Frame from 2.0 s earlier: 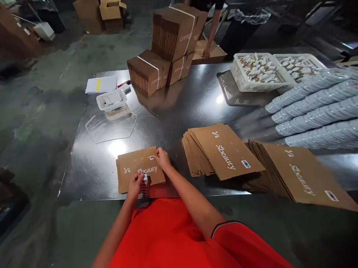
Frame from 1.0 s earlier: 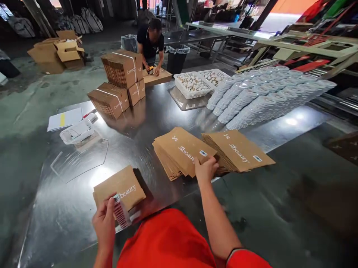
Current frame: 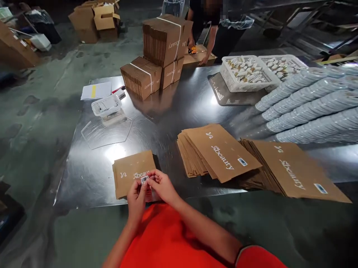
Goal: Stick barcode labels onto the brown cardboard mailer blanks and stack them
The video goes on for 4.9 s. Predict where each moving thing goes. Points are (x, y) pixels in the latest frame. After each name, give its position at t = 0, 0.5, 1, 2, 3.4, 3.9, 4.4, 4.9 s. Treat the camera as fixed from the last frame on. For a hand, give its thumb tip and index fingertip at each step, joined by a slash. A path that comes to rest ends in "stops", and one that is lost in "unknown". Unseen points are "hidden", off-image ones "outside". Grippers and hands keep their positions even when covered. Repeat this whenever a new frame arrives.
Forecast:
strip of barcode labels: (148, 191) (145, 185) (141, 182) (143, 186) hidden hidden hidden (155, 191)
brown cardboard mailer blank: (135, 173) (135, 173) (135, 173) (135, 173) hidden (232, 141) (225, 150) (225, 150)
small barcode label: (144, 179) (143, 175) (139, 173) (149, 163) hidden (261, 149) (248, 159) (248, 159)
left hand: (146, 182)/(147, 187) (143, 176)/(140, 187) (140, 173)/(139, 183) (142, 173)/(141, 182) unknown
right hand: (146, 180)/(147, 176) (146, 171)/(147, 173) (140, 167)/(142, 172) (151, 160)/(151, 162) unknown

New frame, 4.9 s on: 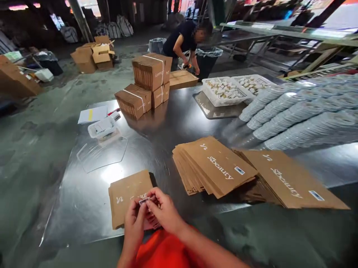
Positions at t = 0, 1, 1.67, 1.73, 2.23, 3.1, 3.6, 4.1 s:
strip of barcode labels: (150, 216) (138, 213) (140, 214) (140, 214) (140, 216) (143, 217) (146, 219) (152, 217)
brown cardboard mailer blank: (132, 196) (132, 196) (132, 196) (132, 196) (132, 196) (130, 196) (217, 163) (216, 165)
small barcode label: (144, 200) (145, 183) (145, 184) (145, 184) (145, 183) (140, 181) (239, 173) (237, 172)
left hand: (145, 203)/(145, 205) (136, 198)/(136, 209) stops
right hand: (147, 202)/(146, 201) (148, 182)/(147, 185) (144, 183)/(148, 184) (143, 183)/(149, 183) (149, 179)/(150, 179) (144, 188)/(146, 178) (222, 177)/(233, 177) (148, 205)/(148, 199)

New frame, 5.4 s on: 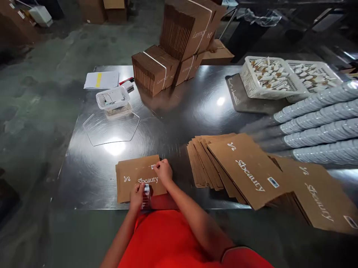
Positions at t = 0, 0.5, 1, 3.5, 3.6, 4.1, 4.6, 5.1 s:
strip of barcode labels: (146, 196) (138, 197) (128, 199) hidden (144, 195) (144, 196) (131, 200) (159, 209)
brown cardboard mailer blank: (142, 177) (142, 177) (141, 179) (250, 170) (250, 170) (250, 170) (250, 170) hidden
brown cardboard mailer blank: hidden hidden hidden (141, 177) (141, 177) (141, 177) (140, 179) (251, 168)
small barcode label: (154, 167) (153, 166) (150, 167) (278, 184) (278, 184) (278, 184) (278, 184) hidden
small barcode label: hidden hidden hidden (152, 166) (152, 166) (152, 166) (150, 166) (285, 184)
right hand: (154, 166)/(156, 168) (161, 165)/(161, 161) (158, 176)/(160, 169) (155, 165)/(155, 168) (155, 165)/(155, 168) (158, 163)/(159, 161) (155, 175)/(156, 170) (278, 186)/(304, 188)

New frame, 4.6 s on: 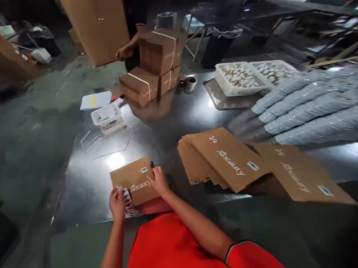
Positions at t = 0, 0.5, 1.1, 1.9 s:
strip of barcode labels: (128, 203) (149, 202) (156, 203) (143, 199)
brown cardboard mailer blank: (135, 183) (226, 155) stops
small barcode label: (144, 170) (254, 164) (249, 162) (249, 162)
small barcode label: hidden (148, 188) (152, 191) (149, 171)
left hand: (122, 187)/(124, 193) (145, 183)/(147, 184) (151, 193)/(150, 188) (140, 184)/(143, 188)
right hand: (149, 177)/(150, 172) (245, 165)/(266, 163) (156, 194)/(152, 187) (152, 170)/(152, 173)

